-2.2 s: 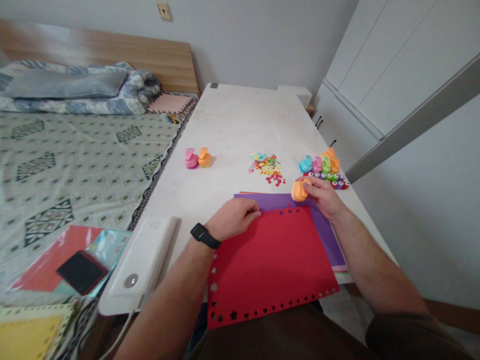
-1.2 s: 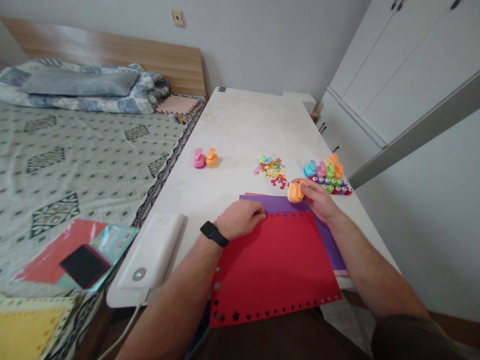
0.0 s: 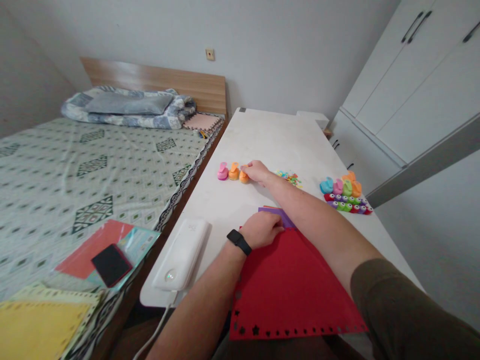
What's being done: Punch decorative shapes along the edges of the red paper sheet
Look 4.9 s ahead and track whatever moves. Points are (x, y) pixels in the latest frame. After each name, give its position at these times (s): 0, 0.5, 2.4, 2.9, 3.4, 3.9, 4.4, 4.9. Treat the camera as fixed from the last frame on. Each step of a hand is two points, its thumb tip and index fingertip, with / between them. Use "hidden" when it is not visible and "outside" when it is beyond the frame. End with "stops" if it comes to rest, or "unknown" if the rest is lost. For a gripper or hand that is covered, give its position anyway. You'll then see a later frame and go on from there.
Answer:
red paper sheet: (293, 284) (294, 283) (294, 280) (295, 279) (297, 280) (297, 278) (298, 276) (297, 271)
orange craft punch: (349, 178) (349, 178) hidden (350, 165) (333, 203) (335, 209) (338, 209) (337, 215)

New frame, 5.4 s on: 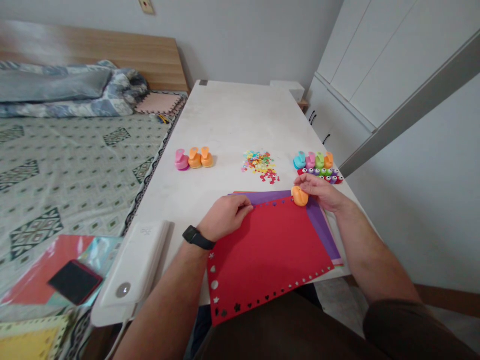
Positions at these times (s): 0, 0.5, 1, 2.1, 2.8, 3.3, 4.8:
red paper sheet: (267, 254) (267, 254) (267, 254) (268, 255) (269, 263) stops
orange craft punch: (300, 197) (300, 197) (300, 198) (302, 183) (291, 178) (284, 183) (290, 177)
right hand: (300, 187)/(298, 184) (299, 189)/(298, 185) (298, 188)/(303, 186) (306, 174)/(312, 177) (296, 181)/(304, 175) (285, 185)/(293, 179) (301, 169)/(290, 178)

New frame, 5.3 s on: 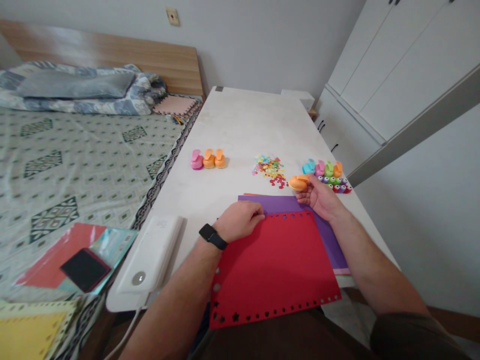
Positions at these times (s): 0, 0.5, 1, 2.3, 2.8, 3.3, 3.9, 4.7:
orange craft punch: (299, 183) (289, 186) (296, 179) (304, 189) (299, 185) (251, 167) (228, 162) (230, 160)
right hand: (309, 175)/(298, 182) (287, 188)/(293, 180) (300, 180)/(303, 174) (309, 182)/(306, 185) (306, 180)/(301, 183) (251, 161)/(253, 162) (226, 153)/(228, 159) (227, 155)/(231, 156)

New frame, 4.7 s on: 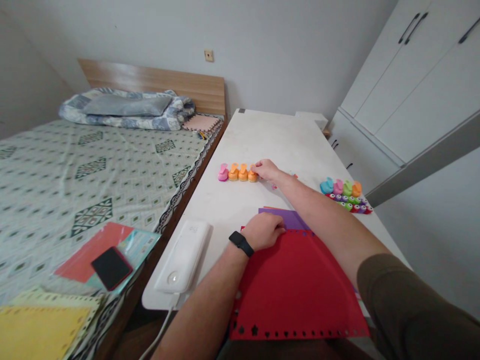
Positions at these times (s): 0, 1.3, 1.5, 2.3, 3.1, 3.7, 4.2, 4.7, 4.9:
red paper sheet: (294, 284) (297, 283) (296, 283) (303, 255) (306, 251) (307, 250) (308, 252) (312, 260) (310, 264)
blue craft punch: (327, 186) (327, 186) (326, 183) (345, 185) (338, 194) (334, 198) (324, 195) (309, 197) (302, 199)
left hand: (283, 230)/(282, 232) (285, 228)/(282, 231) (285, 228)/(283, 232) (285, 216)/(282, 220) (286, 213)/(282, 218) (285, 213)/(282, 218) (293, 219)/(290, 219) (295, 213)/(292, 210) (292, 211)/(291, 218)
right hand: (251, 169)/(254, 170) (327, 182)/(331, 183) (327, 179)/(330, 179) (350, 184)/(354, 181) (342, 189)/(339, 190) (338, 193)/(333, 193) (326, 194)/(319, 189) (310, 197)/(301, 189) (302, 200)/(293, 192)

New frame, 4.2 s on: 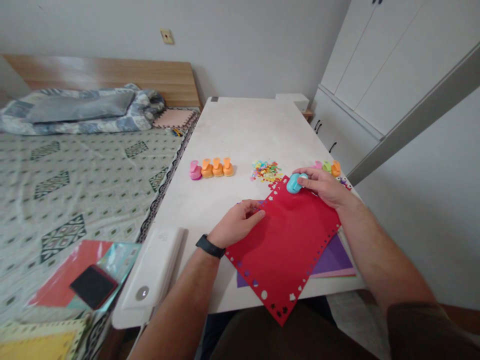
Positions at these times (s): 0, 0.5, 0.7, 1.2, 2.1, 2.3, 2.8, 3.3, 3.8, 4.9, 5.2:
red paper sheet: (283, 243) (285, 252) (283, 257) (282, 255) (285, 256) (284, 254) (285, 254) (286, 255) (286, 260) stops
blue craft punch: (295, 183) (277, 188) (268, 191) (267, 191) (264, 194) (266, 191) (270, 178) (275, 169) (276, 172) (276, 166) (278, 164)
left hand: (266, 212)/(266, 211) (267, 206)/(266, 202) (264, 204)/(265, 210) (263, 204)/(261, 214) (263, 206)/(259, 217) (264, 207)/(261, 217) (264, 206)/(260, 217) (265, 207)/(263, 216) (271, 218)/(260, 230) stops
right hand: (297, 181)/(293, 175) (279, 187)/(272, 179) (270, 192)/(263, 184) (268, 194)/(261, 184) (263, 195)/(262, 185) (263, 189)/(264, 182) (270, 175)/(269, 170) (274, 167)/(276, 161) (272, 172)/(276, 164) (283, 153)/(278, 168) (285, 152)/(277, 169)

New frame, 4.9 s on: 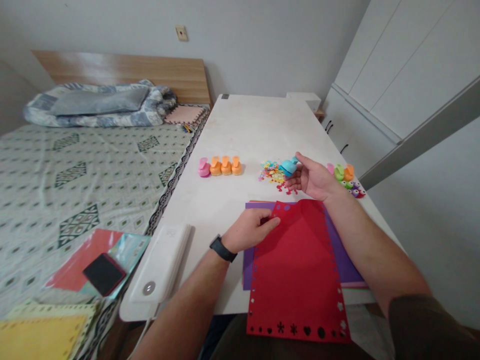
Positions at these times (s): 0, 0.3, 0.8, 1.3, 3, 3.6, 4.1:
red paper sheet: (296, 267) (297, 268) (296, 269) (296, 269) (287, 286) (288, 286) (292, 280)
blue craft punch: (289, 167) (291, 165) (293, 165) (290, 165) (196, 184) stops
left hand: (280, 220)/(266, 230) (281, 219)/(266, 230) (281, 220)/(266, 231) (281, 221)/(266, 232) (271, 221)/(284, 203) (273, 220)/(281, 200) (274, 217)/(264, 228)
right hand: (296, 153)/(290, 169) (298, 153)/(289, 170) (298, 155)/(288, 172) (296, 155)/(288, 171) (195, 189)/(203, 187) (197, 188)/(203, 180) (214, 166)/(220, 161)

